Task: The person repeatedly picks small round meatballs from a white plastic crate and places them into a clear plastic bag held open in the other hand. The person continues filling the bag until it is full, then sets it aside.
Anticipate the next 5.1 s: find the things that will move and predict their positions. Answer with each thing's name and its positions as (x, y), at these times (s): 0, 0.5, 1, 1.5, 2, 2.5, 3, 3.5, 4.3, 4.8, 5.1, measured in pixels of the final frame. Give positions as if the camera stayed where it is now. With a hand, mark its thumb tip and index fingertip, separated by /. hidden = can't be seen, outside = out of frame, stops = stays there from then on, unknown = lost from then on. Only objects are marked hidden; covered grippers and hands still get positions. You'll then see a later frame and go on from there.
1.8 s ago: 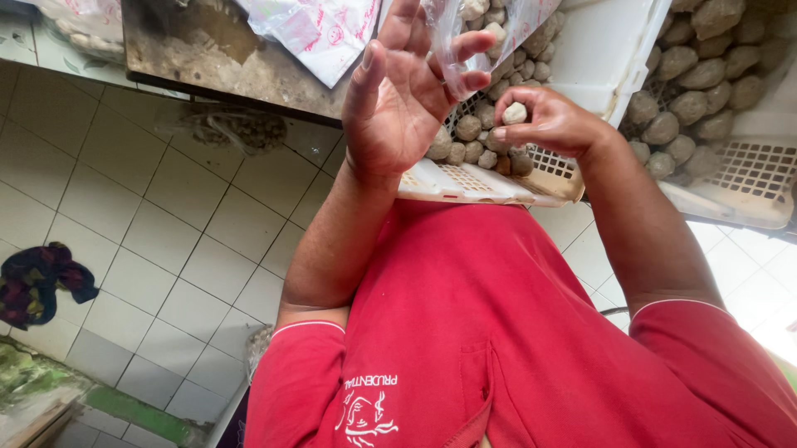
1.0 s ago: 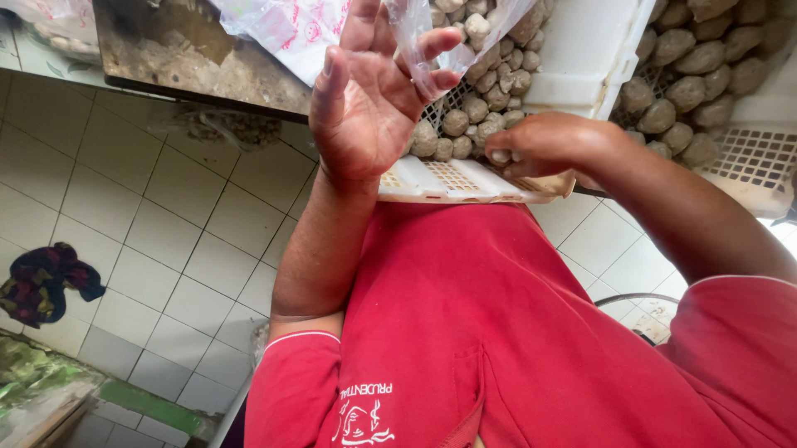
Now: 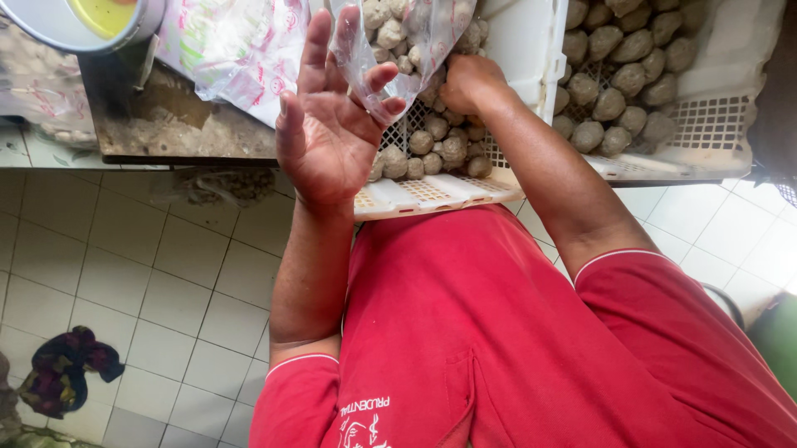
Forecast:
clear plastic bag with pink print: (405, 44) (395, 37) (391, 30) (369, 24) (373, 53) (387, 50) (377, 52) (374, 55) (382, 56) (387, 61) (381, 64)
handful of small meatballs: hidden hidden (500, 92) (419, 39) hidden hidden hidden hidden hidden hidden hidden
handful of small meatballs: hidden hidden hidden hidden hidden hidden hidden hidden (460, 112) (443, 132) (421, 168)
left hand: (281, 98)/(323, 23) (269, 99)/(312, 27) (266, 104)/(308, 31) (276, 112)/(311, 31) (266, 113)/(297, 31) (265, 105)/(300, 23) (265, 101)/(299, 28) (259, 103)/(291, 33) (264, 104)/(300, 33) (270, 104)/(308, 37) (267, 102)/(308, 39)
right hand: (447, 91)/(454, 74) (442, 109)/(446, 74) (538, 52)/(488, 48) outside outside (474, 97)/(454, 89) (482, 110)/(463, 108) (471, 107)/(451, 101) (456, 136)/(448, 128) (437, 151)/(426, 138) (429, 181)/(414, 171)

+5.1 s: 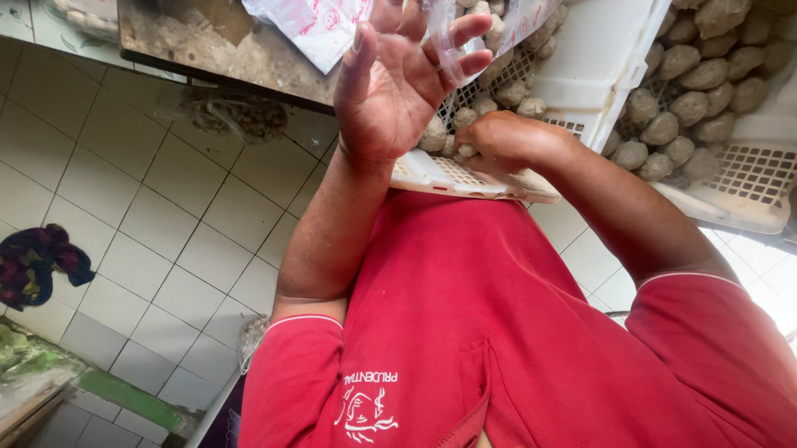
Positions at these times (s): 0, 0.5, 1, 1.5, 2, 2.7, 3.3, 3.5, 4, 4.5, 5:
clear plastic bag with pink print: (488, 25) (493, 14) (505, 6) outside outside outside outside outside outside outside (241, 14)
handful of small meatballs: (467, 149) (497, 125) (614, 38) hidden hidden (589, 45) hidden hidden hidden hidden hidden
left hand: (356, 35)/outside (357, 38)/outside (362, 34)/outside (362, 27)/outside (356, 27)/outside (354, 33)/outside (347, 38)/outside (339, 38)/outside outside outside outside
right hand: (472, 165)/(457, 150) (493, 134)/(466, 123) (628, 15)/(607, 29) (542, 72)/(552, 70) (542, 89)/(535, 88) (605, 17)/(558, 27) outside outside outside (555, 32)/(558, 31) (557, 8)/(559, 6)

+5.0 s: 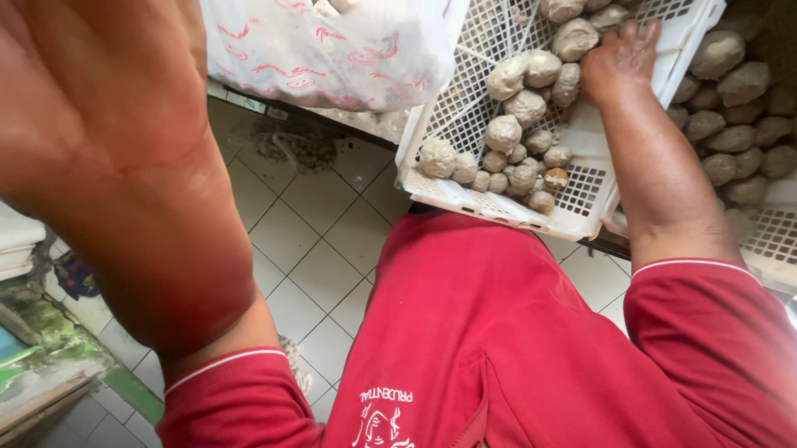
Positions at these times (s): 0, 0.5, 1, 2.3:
clear plastic bag with pink print: (330, 50) (347, 75) (323, 66) (389, 49)
left hand: (57, 38)/(77, 33) (87, 57)/(88, 45) (95, 106)/(127, 53) (201, 148)/(245, 84)

